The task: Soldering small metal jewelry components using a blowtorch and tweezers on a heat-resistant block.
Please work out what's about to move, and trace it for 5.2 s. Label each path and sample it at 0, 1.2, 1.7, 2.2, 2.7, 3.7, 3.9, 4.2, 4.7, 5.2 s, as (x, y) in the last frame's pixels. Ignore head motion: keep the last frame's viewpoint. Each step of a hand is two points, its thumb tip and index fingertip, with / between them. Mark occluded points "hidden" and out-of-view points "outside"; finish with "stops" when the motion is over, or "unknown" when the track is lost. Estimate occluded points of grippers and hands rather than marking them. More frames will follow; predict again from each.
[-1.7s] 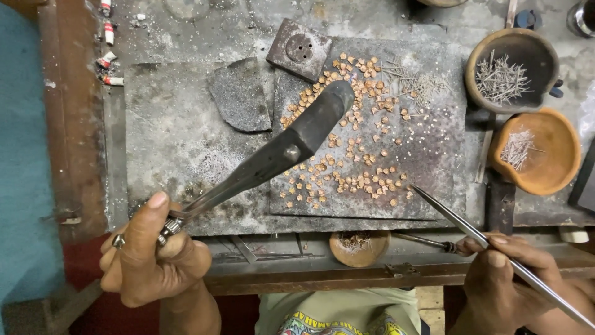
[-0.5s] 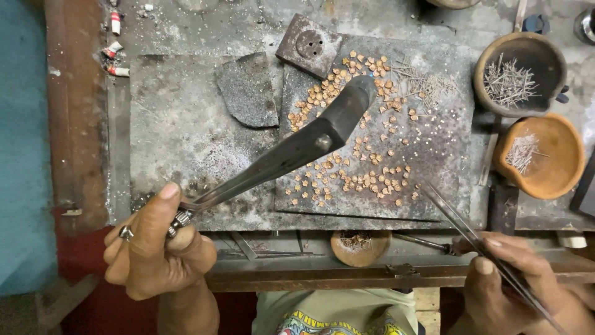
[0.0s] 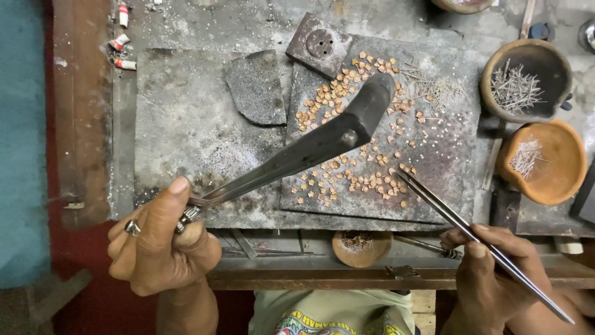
metal blowtorch: (293, 158) (290, 160) (289, 158) (278, 159) (281, 160) (288, 158) (290, 157) (287, 156) (290, 155) (293, 158)
long steel tweezers: (483, 245) (467, 237) (473, 252) (487, 264) (489, 274) (482, 262) (485, 261) (484, 262) (482, 260) (486, 251)
right hand: (476, 244)/(485, 232) (457, 233)/(465, 219) (462, 263)/(464, 248) (481, 262)/(487, 251) (478, 273)/(483, 259) (478, 263)/(485, 251) (488, 265)/(493, 250) (476, 262)/(478, 248) (478, 262)/(487, 248) (485, 255)/(488, 241)

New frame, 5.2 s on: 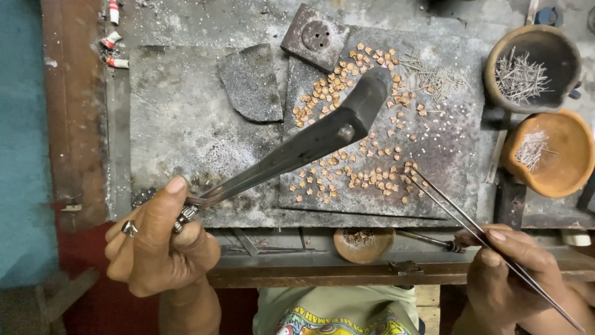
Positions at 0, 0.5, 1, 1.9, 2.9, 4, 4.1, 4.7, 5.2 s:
metal blowtorch: (290, 154) (288, 152) (289, 152) (292, 151) (294, 149) (299, 149) stops
long steel tweezers: (491, 246) (496, 253) (499, 252) (490, 257) (472, 253) (470, 248) (467, 241) (478, 235) (475, 238)
right hand: (490, 250)/(493, 236) (494, 255)/(504, 242) (488, 263)/(499, 250) (496, 258)/(495, 242) (471, 255)/(473, 242) (465, 250)/(467, 236) (466, 246)/(467, 230) (478, 243)/(480, 227) (476, 241)/(482, 229)

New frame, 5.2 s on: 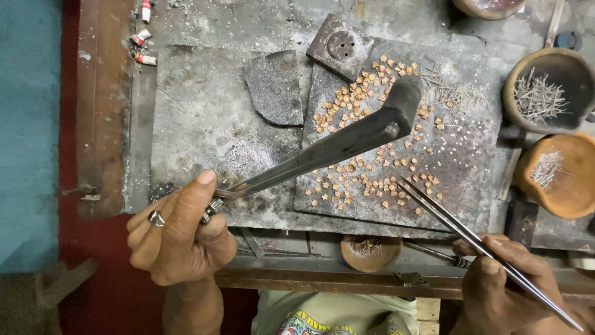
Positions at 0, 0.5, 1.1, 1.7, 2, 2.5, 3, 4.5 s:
long steel tweezers: (488, 253) (488, 256) (468, 252) (490, 256) (490, 244) (491, 259) (481, 264) (491, 258)
right hand: (490, 256)/(495, 245) (484, 262)/(487, 244) (462, 265)/(465, 254) (491, 258)/(494, 244) (487, 247)/(501, 238) (490, 263)/(497, 250) (475, 289)/(480, 266) (496, 268)/(503, 253)

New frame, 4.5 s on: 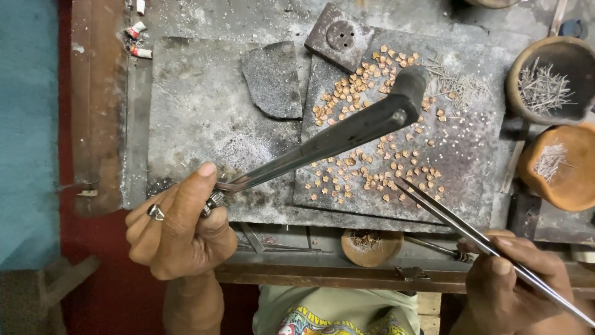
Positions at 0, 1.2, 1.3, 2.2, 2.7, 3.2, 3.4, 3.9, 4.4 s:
metal blowtorch: (330, 141) (323, 145) (321, 143) (318, 159) (324, 152) (376, 143) (381, 143) (400, 167) (388, 174)
long steel tweezers: (493, 251) (499, 248) (489, 247) (552, 247) (585, 194) outside outside outside (535, 237)
left hand: (216, 214)/(203, 172) (218, 214)/(203, 171) (216, 213)/(203, 172) (221, 212)/(211, 174) (233, 205)/(225, 173) (273, 188)/(271, 154) (278, 184)/(278, 152) (308, 203)/(306, 165) (308, 208)/(306, 170)
right hand: (498, 261)/(505, 246) (492, 249)/(499, 239) (487, 249)/(491, 236) (583, 274)/(577, 258) (593, 204)/outside (592, 139)/outside (592, 133)/outside outside (503, 229)/(519, 222)

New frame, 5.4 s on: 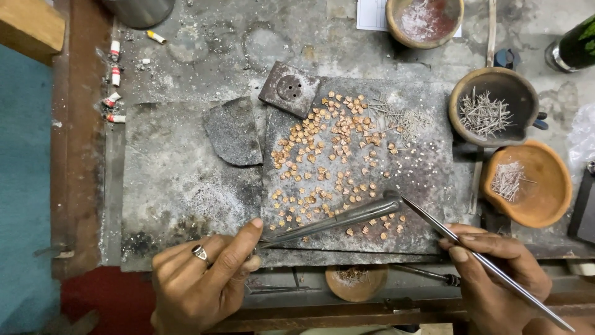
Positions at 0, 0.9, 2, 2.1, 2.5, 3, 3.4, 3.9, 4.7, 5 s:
metal blowtorch: (335, 221) (335, 224) (334, 224) (334, 225) (320, 219) (315, 228) (320, 229) (322, 227) stops
long steel tweezers: (485, 262) (485, 261) (485, 263) (485, 263) (479, 260) (464, 261) (457, 256) (457, 257) stops
left hand: (256, 257)/(257, 223) (258, 260)/(261, 225) (261, 257)/(261, 225) (261, 258)/(261, 224) (239, 260)/(240, 223) (233, 265)/(236, 228) (239, 262)/(243, 229) (244, 255)/(245, 228) (245, 258)/(248, 227) (247, 257)/(249, 226)
right hand: (453, 251)/(466, 244) (452, 249)/(463, 244) (454, 248)/(465, 245) (454, 248)/(464, 244) (456, 246)/(467, 247) (443, 251)/(453, 251) stops

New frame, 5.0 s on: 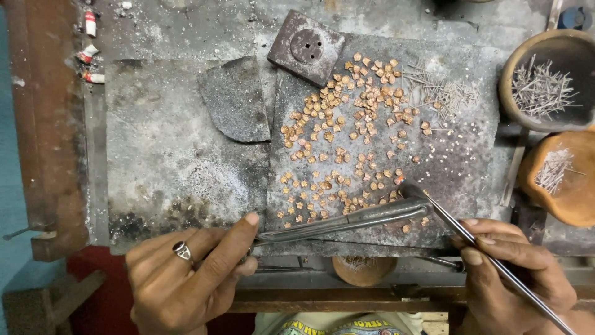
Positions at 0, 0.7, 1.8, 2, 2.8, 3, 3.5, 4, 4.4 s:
metal blowtorch: (346, 221) (327, 210) (329, 212) (329, 211) (339, 219) (339, 220) (341, 220) (343, 219) (347, 225)
long steel tweezers: (495, 262) (495, 262) (560, 197) (561, 194) (562, 176) (574, 168) (575, 137) (568, 83) (579, 162)
left hand: (253, 257)/(255, 220) (221, 243)/(221, 216) (213, 243)/(216, 214) (212, 237)/(217, 214) (222, 243)/(225, 218) (222, 241)/(224, 220) (226, 261)/(227, 221) (231, 268)/(235, 225) (240, 267)/(241, 227)
right hand: (469, 249)/(484, 248) (471, 250)/(484, 248) (532, 195)/(575, 198) (525, 191)/(562, 188) (539, 184)/(558, 163) (567, 175)/(585, 154) (577, 124)/(590, 130) (529, 73)/(560, 85) (569, 164)/(542, 169)

